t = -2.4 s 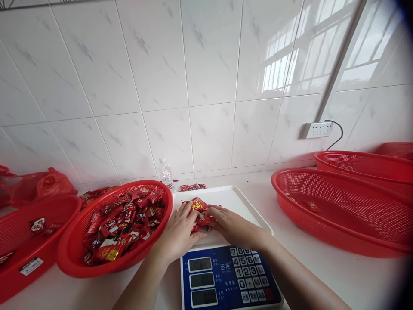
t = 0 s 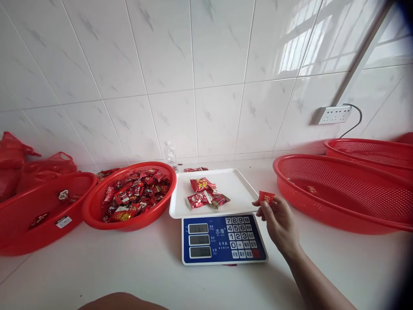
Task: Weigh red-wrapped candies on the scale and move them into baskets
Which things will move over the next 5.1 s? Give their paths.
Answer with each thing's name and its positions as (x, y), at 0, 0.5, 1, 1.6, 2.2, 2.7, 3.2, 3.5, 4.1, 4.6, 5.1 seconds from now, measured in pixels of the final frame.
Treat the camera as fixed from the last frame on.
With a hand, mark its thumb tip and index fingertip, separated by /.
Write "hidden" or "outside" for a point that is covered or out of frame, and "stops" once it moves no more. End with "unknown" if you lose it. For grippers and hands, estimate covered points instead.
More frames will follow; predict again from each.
small orange-red candy: (266, 197) (272, 203) (266, 210) (259, 209) (253, 209) (253, 208) (252, 211) stops
large red packet with yellow lettering: (203, 185) (203, 185) (206, 179) (206, 181) (211, 184) (217, 186) (213, 186) (222, 187) stops
bunch of small red candies: (206, 200) (206, 200) (219, 198) (214, 197) (208, 195) (213, 198) (207, 199) (210, 196) (200, 199) (197, 198) (204, 195)
right hand: (262, 203)/(259, 199) (267, 207)/(263, 201) (262, 215)/(256, 207) (257, 213)/(252, 207) (252, 212)/(247, 208) (251, 211)/(246, 208) stops

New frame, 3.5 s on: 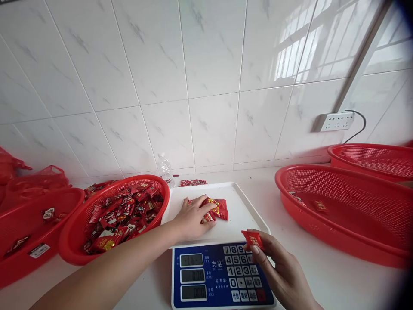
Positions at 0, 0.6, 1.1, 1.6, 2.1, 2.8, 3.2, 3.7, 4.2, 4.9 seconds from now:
large red packet with yellow lettering: (217, 209) (218, 214) (218, 214) (218, 214) (218, 214) (221, 216) (192, 228) (197, 228) (193, 218) hidden
bunch of small red candies: (206, 216) (195, 220) (192, 219) (199, 214) (191, 197) (208, 208) (182, 215) (188, 215) (180, 203) hidden
left hand: (215, 224)/(217, 207) (194, 211)/(197, 199) (194, 205)/(192, 201) (207, 222)/(203, 208) (199, 199)/(197, 196) (221, 198)/(216, 203) (196, 210)/(190, 212) (199, 213)/(189, 215) (189, 199)/(184, 201) unknown

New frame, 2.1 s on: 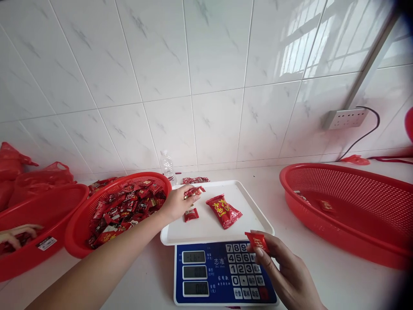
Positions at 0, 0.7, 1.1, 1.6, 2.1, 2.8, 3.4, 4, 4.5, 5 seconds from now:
small orange-red candy: (257, 242) (259, 241) (258, 243) (254, 242) (256, 242) (256, 241) (237, 234) (195, 215) stops
large red packet with yellow lettering: (223, 211) (224, 214) (194, 225) (200, 225) (196, 215) hidden hidden hidden hidden hidden
bunch of small red candies: (193, 195) (210, 205) (184, 212) (190, 212) (182, 200) hidden hidden hidden hidden hidden
left hand: (201, 196)/(199, 193) (224, 195)/(218, 200) (199, 208)/(192, 209) (202, 210)/(191, 212) (191, 196)/(186, 199) unknown
right hand: (255, 247)/(248, 237) (257, 247)/(249, 239) (257, 250)/(249, 240) (255, 249)/(248, 239) (254, 248)/(247, 238) (255, 250)/(248, 239) (241, 238)/(236, 235) (242, 235)/(235, 225) (243, 238)/(236, 230) (244, 238)/(236, 231)

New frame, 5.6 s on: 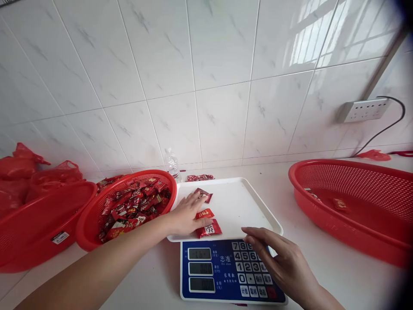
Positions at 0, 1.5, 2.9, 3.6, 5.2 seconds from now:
dark maroon candy: (204, 195) (222, 201) stops
red candy with white label: (209, 229) (233, 223) stops
small red candy with gold label: hidden hidden (180, 190) (208, 206) (204, 203)
left hand: (213, 221)/(207, 196) (160, 221)/(165, 216) (174, 185)/(175, 179) (212, 217)/(212, 191) unknown

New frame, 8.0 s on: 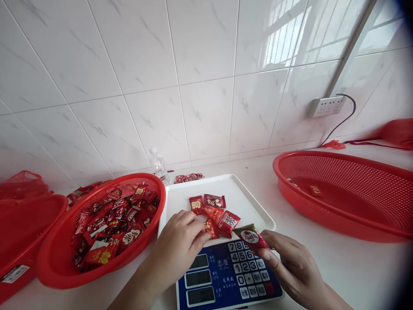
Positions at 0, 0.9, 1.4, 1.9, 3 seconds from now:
red candy with olive edge: (250, 236) (233, 235) (236, 216) hidden hidden
left hand: (209, 232)/(209, 238) (200, 225)/(210, 215) (181, 210)/(188, 204) (188, 221)/(193, 206) (195, 227)/(200, 211)
right hand: (261, 250)/(257, 257) (239, 241)/(230, 230) (243, 225)/(243, 230) (214, 209)/(213, 208) (215, 226)/(206, 211)

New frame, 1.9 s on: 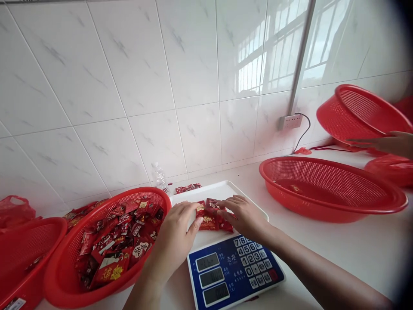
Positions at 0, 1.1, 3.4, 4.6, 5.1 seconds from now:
left hand: (200, 218)/(202, 206) (204, 227)/(207, 213) (66, 237)/(123, 194) unknown
right hand: (218, 209)/(217, 209) (221, 224)/(212, 212) (217, 237)/(204, 203) (256, 171)/(258, 166) (266, 177)/(267, 171)

